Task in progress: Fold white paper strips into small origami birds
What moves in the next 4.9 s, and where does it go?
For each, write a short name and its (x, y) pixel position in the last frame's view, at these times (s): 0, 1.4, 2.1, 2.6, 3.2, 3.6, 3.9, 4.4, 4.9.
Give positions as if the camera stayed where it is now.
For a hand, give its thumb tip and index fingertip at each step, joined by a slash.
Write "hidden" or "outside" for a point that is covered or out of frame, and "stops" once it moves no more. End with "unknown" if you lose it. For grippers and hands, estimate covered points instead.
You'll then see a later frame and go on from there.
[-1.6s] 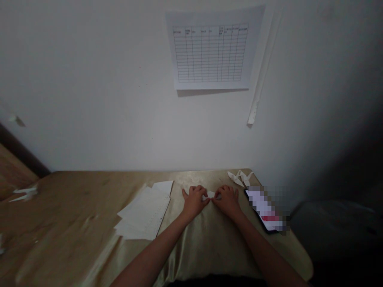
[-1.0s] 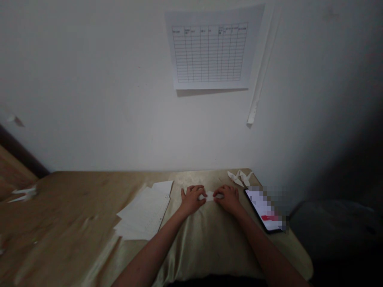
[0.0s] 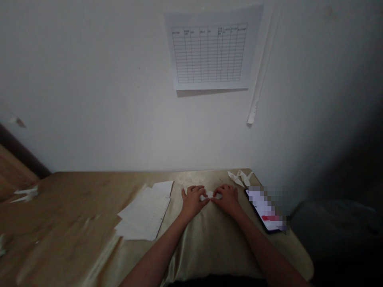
right hand: (212, 198)/(214, 196) (215, 197)/(215, 192) (222, 197)/(211, 193) (216, 197)/(212, 196) (214, 197)/(211, 198) stops

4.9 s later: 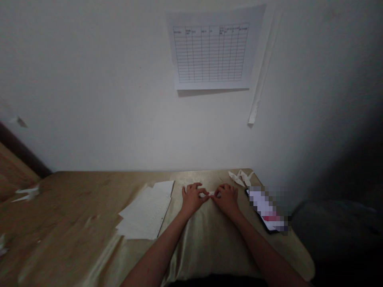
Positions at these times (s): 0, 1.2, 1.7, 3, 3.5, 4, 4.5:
folded white origami paper: (211, 194) (210, 195) (210, 194) (211, 194) (209, 190) (209, 184) (210, 184)
left hand: (209, 197)/(208, 195) (201, 198)/(208, 194) (207, 197)/(208, 195) (205, 196)/(208, 193) (204, 192)/(206, 188) (208, 191)/(209, 188) (210, 193)/(210, 188)
right hand: (212, 195)/(215, 196) (220, 197)/(214, 193) (213, 195)/(214, 194) (214, 197)/(210, 193) (213, 193)/(210, 194) (213, 188)/(212, 189) (213, 188)/(211, 188)

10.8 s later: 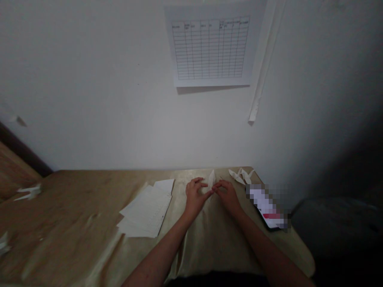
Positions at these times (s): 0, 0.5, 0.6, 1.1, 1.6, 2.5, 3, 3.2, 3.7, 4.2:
folded white origami paper: (211, 182) (211, 183) (211, 183) (210, 191) (209, 193) (209, 195) stops
left hand: (211, 190)/(207, 187) (209, 189)/(209, 185) (209, 189)/(208, 183) (210, 194)/(210, 193) (208, 195)/(209, 196) (205, 193)/(208, 192) (206, 193)/(208, 192) (207, 195)/(207, 193) (208, 195)/(210, 187) (208, 195)/(208, 184)

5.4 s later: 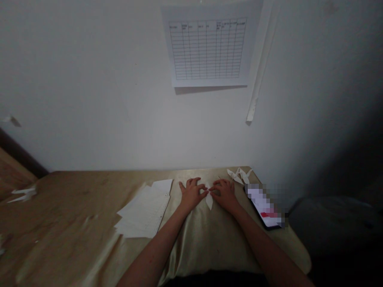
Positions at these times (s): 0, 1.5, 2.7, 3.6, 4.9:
left hand: (206, 192)/(206, 190) (208, 211)/(206, 189) (206, 201)/(206, 194) (204, 196)/(205, 196) (205, 194)/(205, 194)
right hand: (211, 193)/(209, 191) (212, 210)/(209, 191) (214, 195)/(210, 196) (213, 194)/(210, 196) (209, 192)/(211, 194)

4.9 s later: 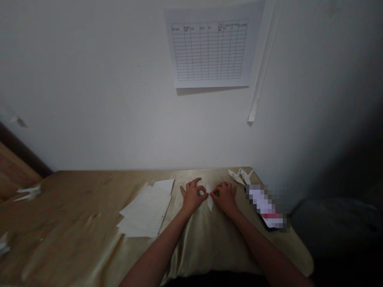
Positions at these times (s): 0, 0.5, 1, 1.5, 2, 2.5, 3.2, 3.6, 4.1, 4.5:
left hand: (206, 194)/(206, 195) (206, 195)/(206, 194) (206, 194)/(206, 191) (207, 194)/(208, 192) (207, 194)/(207, 192) (208, 194)/(207, 191) (208, 194)/(208, 185) (207, 193)/(207, 183) (208, 193)/(208, 190) (208, 194)/(208, 185)
right hand: (211, 192)/(212, 195) (212, 191)/(212, 192) (212, 190)/(213, 192) (213, 192)/(215, 189) (212, 191)/(212, 190) (212, 191)/(211, 189) (213, 192)/(209, 185) stops

